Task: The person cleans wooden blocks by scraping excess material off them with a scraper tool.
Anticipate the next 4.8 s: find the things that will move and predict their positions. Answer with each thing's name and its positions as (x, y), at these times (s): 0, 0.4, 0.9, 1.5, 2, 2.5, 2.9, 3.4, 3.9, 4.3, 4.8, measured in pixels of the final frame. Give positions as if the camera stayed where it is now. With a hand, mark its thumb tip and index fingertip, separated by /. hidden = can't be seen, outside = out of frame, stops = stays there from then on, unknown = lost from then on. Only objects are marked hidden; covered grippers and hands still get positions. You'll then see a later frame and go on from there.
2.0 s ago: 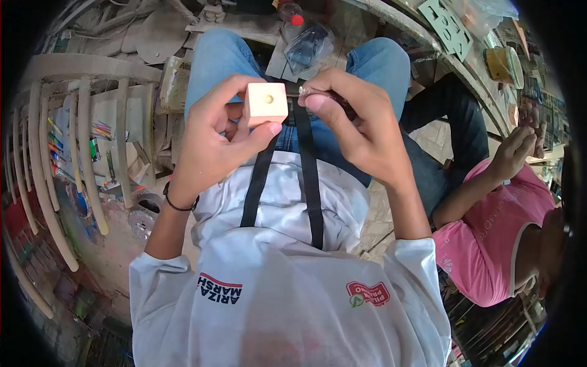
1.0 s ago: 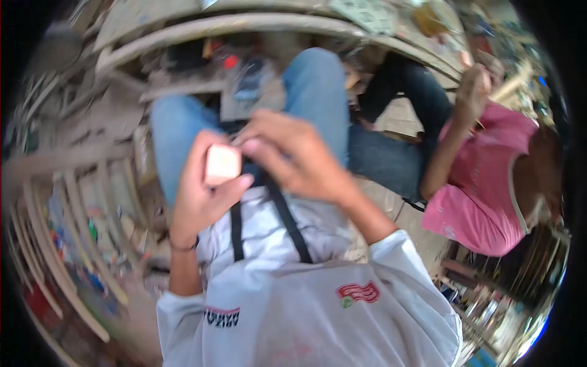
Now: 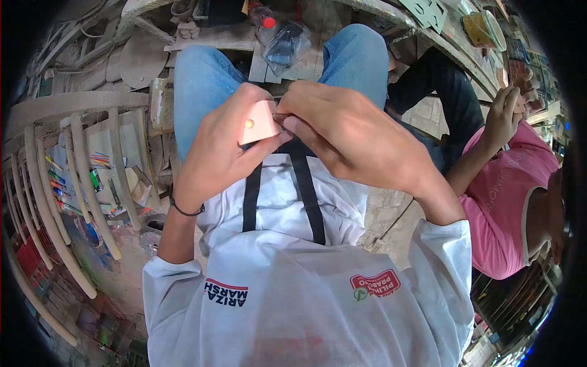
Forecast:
wooden cube with drilled holes: (259, 123) (252, 120) (251, 119) (260, 134) (246, 102) (235, 106) (287, 110) (269, 86) (257, 111) (280, 148) (268, 99)
small metal scraper tool: (278, 117) (269, 122) (264, 119) (266, 109) (268, 100) hidden hidden hidden hidden (337, 130) (296, 99)
dark sandpaper piece with tan backing: hidden hidden (249, 180) (236, 178) (225, 177) (262, 172) (259, 164) (255, 153) (240, 182) (243, 169) (246, 150)
left hand: (286, 139)/(267, 103) (243, 113)/(260, 111) (240, 105)/(255, 108) (248, 119)/(257, 110) (261, 114)/(258, 88) (218, 86)/(250, 94) (296, 111)/(305, 78) (248, 52)/(286, 67) (252, 77)/(264, 102) (261, 114)/(272, 111) (272, 100)/(267, 63)
right hand: (289, 126)/(289, 116) (287, 126)/(287, 115) (295, 135)/(287, 120) (273, 134)/(281, 149) (283, 110)/(281, 101) (273, 131)/(270, 118) (308, 102)/(306, 120) (306, 96)/(301, 87) (300, 128)/(291, 111) (307, 138)/(307, 151) (311, 107)/(306, 106)

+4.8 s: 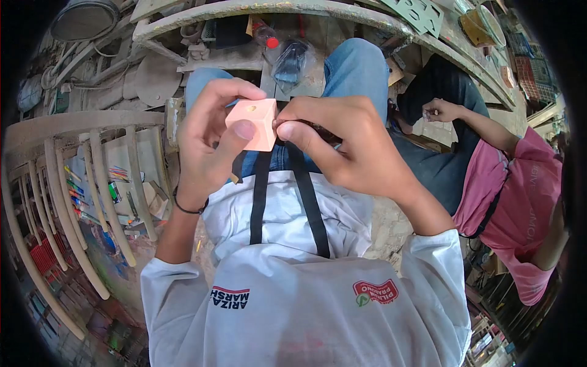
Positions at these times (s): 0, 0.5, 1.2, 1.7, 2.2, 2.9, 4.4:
wooden cube with drilled holes: (253, 124) (232, 127) (237, 127) (240, 149) (242, 140) (243, 160) (241, 153)
small metal scraper tool: (277, 123) (287, 117) (305, 123) (296, 138) (280, 131) (263, 130) (264, 125)
dark sandpaper piece with tan backing: (237, 170) (235, 176) (247, 187) (247, 201) (249, 193) (240, 193) (244, 186)
left hand: (254, 125)/(253, 91) (199, 109)/(236, 102) (211, 107)/(248, 106) (205, 110)/(249, 132) (212, 112)/(245, 127) (244, 130)/(254, 123) (241, 129)/(254, 121)
right hand: (290, 129)/(288, 127) (289, 136)/(285, 120) (289, 135)/(312, 129) (303, 152)/(309, 137) (282, 136)/(277, 125) (270, 137)/(276, 125) (272, 135)/(273, 119)

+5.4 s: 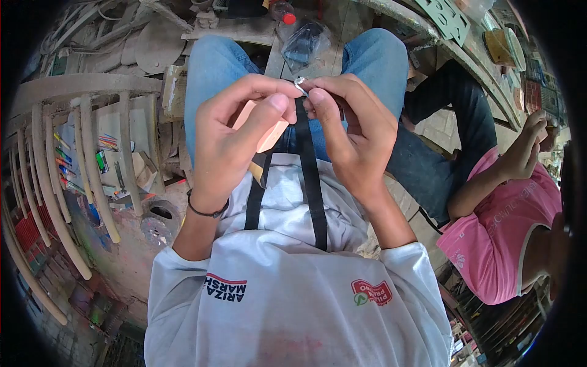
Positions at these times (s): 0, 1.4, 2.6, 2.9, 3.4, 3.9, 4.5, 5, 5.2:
wooden cube with drilled holes: (262, 128) (253, 115) (251, 113) (234, 112) (247, 105) (241, 108) (269, 72) (271, 72) (270, 81)
small metal scraper tool: (302, 88) (263, 116) (260, 113) hidden hidden hidden hidden hidden hidden
dark sandpaper piece with tan backing: (260, 171) (258, 166) (262, 154) (263, 157) (265, 160) (266, 164) (263, 161) (259, 158) (264, 163)
left hand: (283, 100)/(295, 91) (235, 80)/(261, 101) (230, 88)/(256, 95) (246, 108)/(242, 94) (241, 82)/(262, 97) (230, 82)/(253, 97) (268, 77)/(274, 38) (271, 55)/(286, 63) (252, 49)/(277, 67)
right hand: (319, 95)/(312, 85) (276, 124)/(276, 112) (282, 137)/(278, 119) (272, 138)/(273, 122) (277, 137)/(288, 118) (280, 139)/(276, 124) (300, 90)/(300, 100) (307, 108)/(308, 95) (306, 109)/(302, 95)

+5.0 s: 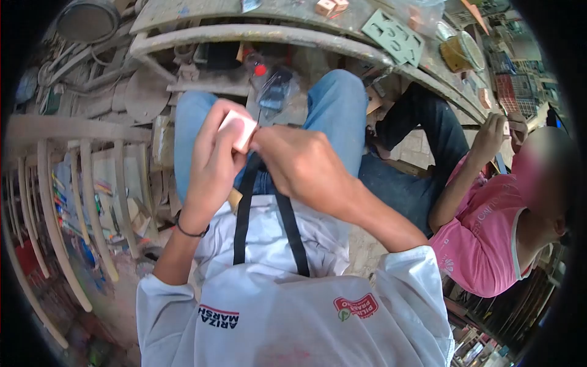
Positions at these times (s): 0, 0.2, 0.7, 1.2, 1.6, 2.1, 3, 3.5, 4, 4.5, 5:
wooden cube with drilled holes: (238, 131) (239, 138) (259, 177) (255, 143) (243, 136) (229, 151) (238, 135) (240, 140) (237, 145) (253, 131) (216, 112)
small metal scraper tool: hidden hidden hidden hidden (256, 142) hidden hidden hidden hidden (275, 137) (263, 133)
dark sandpaper piece with tan backing: (235, 197) (239, 201) (238, 200) (236, 198) (224, 196) (228, 197) (227, 198) (227, 199) (238, 201) (243, 181) (237, 181)
left hand: (237, 118)/(249, 123) (223, 115)/(243, 126) (256, 181)/(263, 163) (256, 137)/(267, 116) (235, 112)/(255, 127) (226, 124)/(242, 147) (232, 124)/(238, 110) (229, 116)/(244, 123) (226, 116)/(240, 138) (244, 102)/(260, 121) (199, 85)/(225, 98)
right hand: (268, 155)/(267, 146) (268, 157)/(263, 146) (267, 181)/(278, 202) (277, 158)/(277, 156) (271, 154)/(270, 147) (257, 166)/(248, 157) (260, 140)/(261, 142) (270, 159)/(266, 150) (262, 159)/(262, 154) (286, 134)/(284, 158) (266, 133)/(265, 130)

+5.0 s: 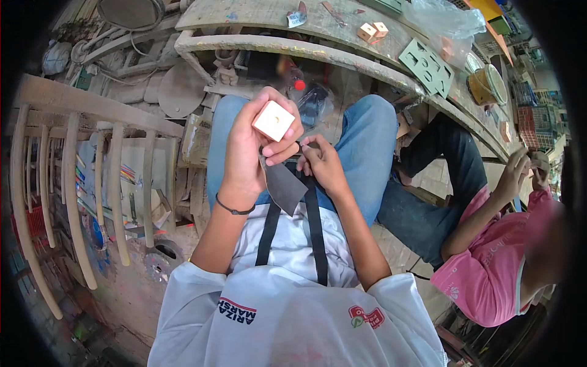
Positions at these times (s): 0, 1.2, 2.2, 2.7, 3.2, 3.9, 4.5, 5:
wooden cube with drilled holes: (273, 121) (282, 145) (270, 135) (261, 126) (263, 129) (265, 126) (258, 127) (264, 145)
dark sandpaper piece with tan backing: (284, 188) (280, 203) (272, 198) (262, 188) (263, 196) (268, 198) (264, 200) (267, 207)
left hand: (260, 93)/(284, 110) (260, 106)/(299, 138) (248, 106)/(281, 128) (237, 107)/(277, 112) (244, 113)/(280, 120) (246, 113)/(272, 123) (240, 115)/(266, 124) (248, 127)/(270, 140)
right hand: (304, 147)/(302, 144) (304, 146)/(307, 144) (303, 144)/(304, 142) (300, 150)/(302, 146) (300, 148)/(299, 145) (301, 149)/(303, 147) (298, 156)/(299, 148) (292, 152)/(294, 147)

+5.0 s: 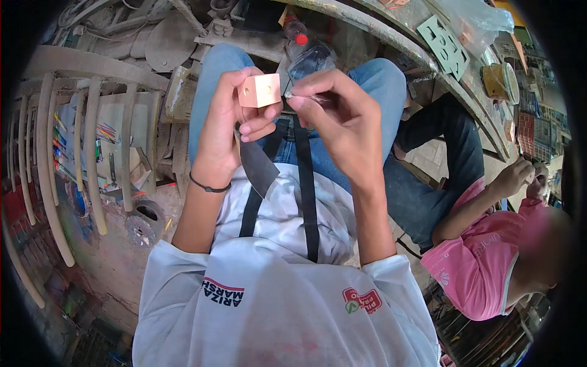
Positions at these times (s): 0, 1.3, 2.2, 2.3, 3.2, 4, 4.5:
wooden cube with drilled holes: (260, 91) (250, 94) (261, 89) (263, 85) (261, 106) (263, 98) (261, 99)
small metal scraper tool: (301, 97) (267, 96) (317, 96) (312, 96) (274, 105) (285, 103) (274, 103)
dark sandpaper piece with tan backing: (258, 168) (253, 152) hidden hidden (260, 161) (256, 156) (257, 156)
left hand: (241, 69)/(268, 86) (235, 75)/(250, 79) (255, 77)/(261, 58) (259, 79)/(263, 62) (250, 79)/(261, 83) (268, 76)/(276, 79) (250, 63)/(279, 80)
right hand: (296, 102)/(299, 95) (282, 107)/(287, 99) (292, 95)/(295, 105) (296, 94)/(299, 93) (286, 111)/(285, 104) (305, 110)/(301, 112) (290, 116)/(289, 102)

